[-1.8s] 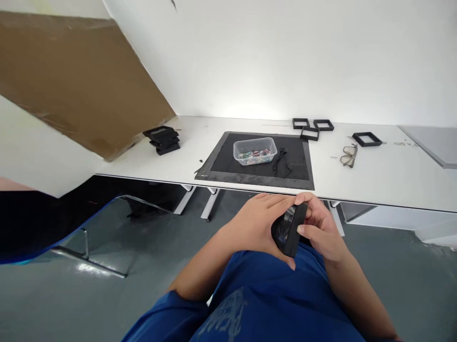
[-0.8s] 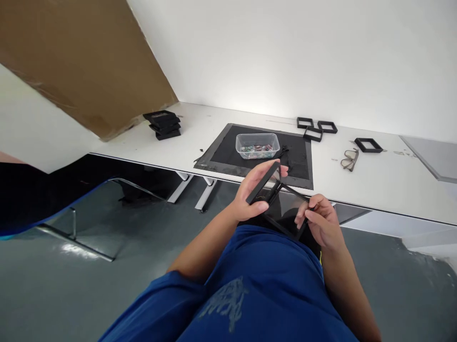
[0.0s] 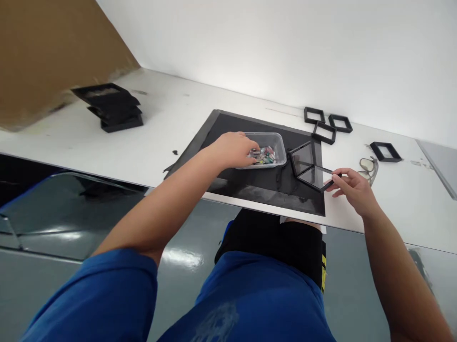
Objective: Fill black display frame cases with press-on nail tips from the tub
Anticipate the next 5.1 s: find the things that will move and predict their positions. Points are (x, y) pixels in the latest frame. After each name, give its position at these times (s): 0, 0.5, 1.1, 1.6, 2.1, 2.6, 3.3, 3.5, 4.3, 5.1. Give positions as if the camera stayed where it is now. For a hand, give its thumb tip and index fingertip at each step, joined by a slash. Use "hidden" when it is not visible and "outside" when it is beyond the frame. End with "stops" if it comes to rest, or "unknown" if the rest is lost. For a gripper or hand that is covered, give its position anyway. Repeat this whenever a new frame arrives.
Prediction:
black hinged display frame case: (310, 165) (286, 141) (286, 139) (304, 134) (311, 155) (308, 156) (303, 162) stops
small pink patterned nail tip: hidden hidden (271, 130) (298, 143) (312, 160) (322, 173) (317, 170) (320, 171) (319, 171) (317, 179)
left hand: (253, 160)/(257, 152) (264, 156)/(264, 159) (281, 124)/(268, 133) (310, 139)/(296, 147) (339, 187)/(324, 187) (323, 169)/(316, 177) (322, 164)/(316, 176) (322, 167)/(318, 177) (321, 170)/(316, 176) (326, 183)/(316, 183)
right hand: (331, 175)/(331, 176) (322, 167)/(322, 171) (323, 176)/(322, 176) (326, 165)/(325, 161) (319, 173)/(320, 186) (314, 165)/(316, 176) (312, 175)/(313, 168) (313, 179)/(314, 166) (313, 182)/(316, 163) (313, 184)/(312, 172)

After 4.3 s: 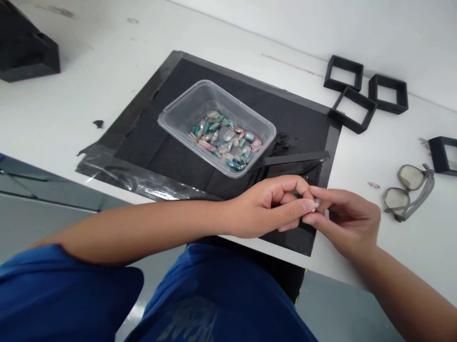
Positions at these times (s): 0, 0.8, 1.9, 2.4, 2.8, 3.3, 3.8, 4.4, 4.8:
small pink patterned nail tip: (316, 203) (308, 215) hidden (311, 250) (310, 237) (302, 197) (296, 193) (289, 190) (294, 185)
left hand: (319, 207)/(306, 212) (322, 235)/(304, 221) (319, 259)/(313, 214) (313, 278)/(326, 246) (314, 255)/(318, 236) (299, 265)/(286, 241) (280, 243)/(278, 246) (278, 257)/(265, 248) (278, 256)/(267, 249)
right hand: (301, 215)/(311, 191) (302, 214)/(302, 202) (302, 231)/(293, 237) (313, 249)/(304, 259) (306, 243)/(311, 249) (306, 197)/(302, 202) (302, 198)/(305, 195) (292, 190)/(294, 194) (298, 188)/(299, 192)

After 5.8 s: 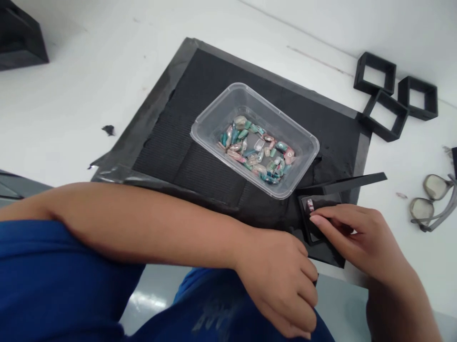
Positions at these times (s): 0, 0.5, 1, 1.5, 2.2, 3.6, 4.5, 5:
silvery glitter nail tip: hidden hidden hidden hidden (303, 141) (313, 127) (363, 275) (361, 248)
left hand: (321, 337)/(292, 309) (328, 322)/(291, 294) unknown
right hand: (316, 218)/(313, 218) (328, 208)/(325, 206) (342, 204)/(343, 202) (342, 208)/(342, 206) (337, 207)/(337, 199) (347, 205)/(343, 200) (355, 308)/(363, 251) (342, 266)/(356, 240)

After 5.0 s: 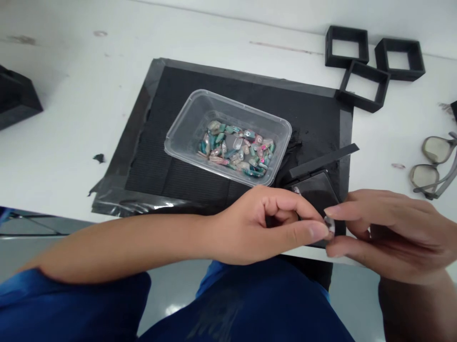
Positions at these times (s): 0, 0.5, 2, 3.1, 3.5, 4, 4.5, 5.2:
silvery glitter nail tip: (329, 225) (312, 191) (308, 189) stops
long translucent pink nail tip: hidden hidden hidden hidden (315, 225) (316, 234) (335, 207) (321, 188)
left hand: (333, 242)/(322, 243) (271, 189)/(167, 186) (267, 141)/(241, 169) unknown
right hand: (321, 248)/(324, 219) (313, 199)/(308, 187) (325, 188)/(321, 178) (345, 267)/(309, 208) (298, 245)/(300, 212) (304, 262)/(300, 219) (321, 223)/(324, 192) (318, 197)/(312, 181)

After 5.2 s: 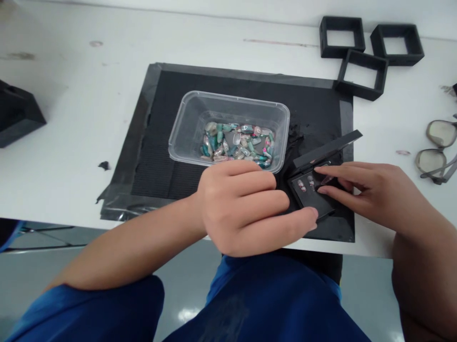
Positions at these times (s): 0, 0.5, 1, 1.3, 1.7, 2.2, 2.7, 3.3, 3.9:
long translucent pink nail tip: (326, 180) (326, 177) (329, 183) (336, 182) (325, 179) (325, 171) (323, 175) stops
left hand: (296, 220)/(292, 222) (295, 220)/(290, 219) (291, 233)/(287, 229) (298, 229)/(265, 224) (297, 223)/(269, 218) (304, 217)/(273, 214) (232, 124)/(211, 139) (240, 146)/(245, 132) (239, 135)/(232, 138)
right hand: (324, 188)/(316, 173) (332, 179)/(328, 180) (340, 186)/(329, 190) (340, 190)/(334, 185) (333, 183)/(327, 184) (334, 174)/(331, 175) (336, 175)/(332, 179) (333, 181)/(329, 178) (335, 181)/(331, 170)

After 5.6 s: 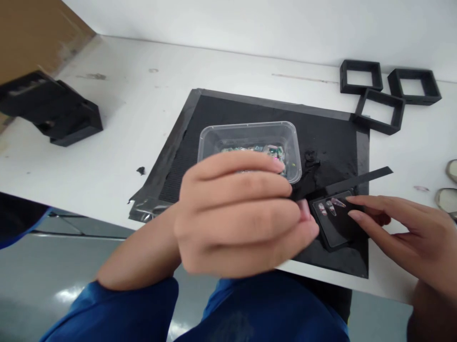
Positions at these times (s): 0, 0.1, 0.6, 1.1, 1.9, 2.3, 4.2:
mauve pink nail tip: (303, 209) (315, 233) (340, 256) (332, 245) (329, 235) (338, 247) (336, 199)
left hand: (305, 205)/(296, 233) (317, 239)/(311, 261) (310, 271)/(310, 277) (306, 255)/(303, 265) (306, 246)/(316, 257) (315, 241)/(297, 249) (247, 127)/(231, 136)
right hand: (355, 216)/(349, 201) (356, 224)/(350, 206) (339, 266)/(336, 251) (325, 257)/(322, 252) (326, 251)/(323, 227) (331, 255)/(326, 233) (346, 210)/(342, 204)

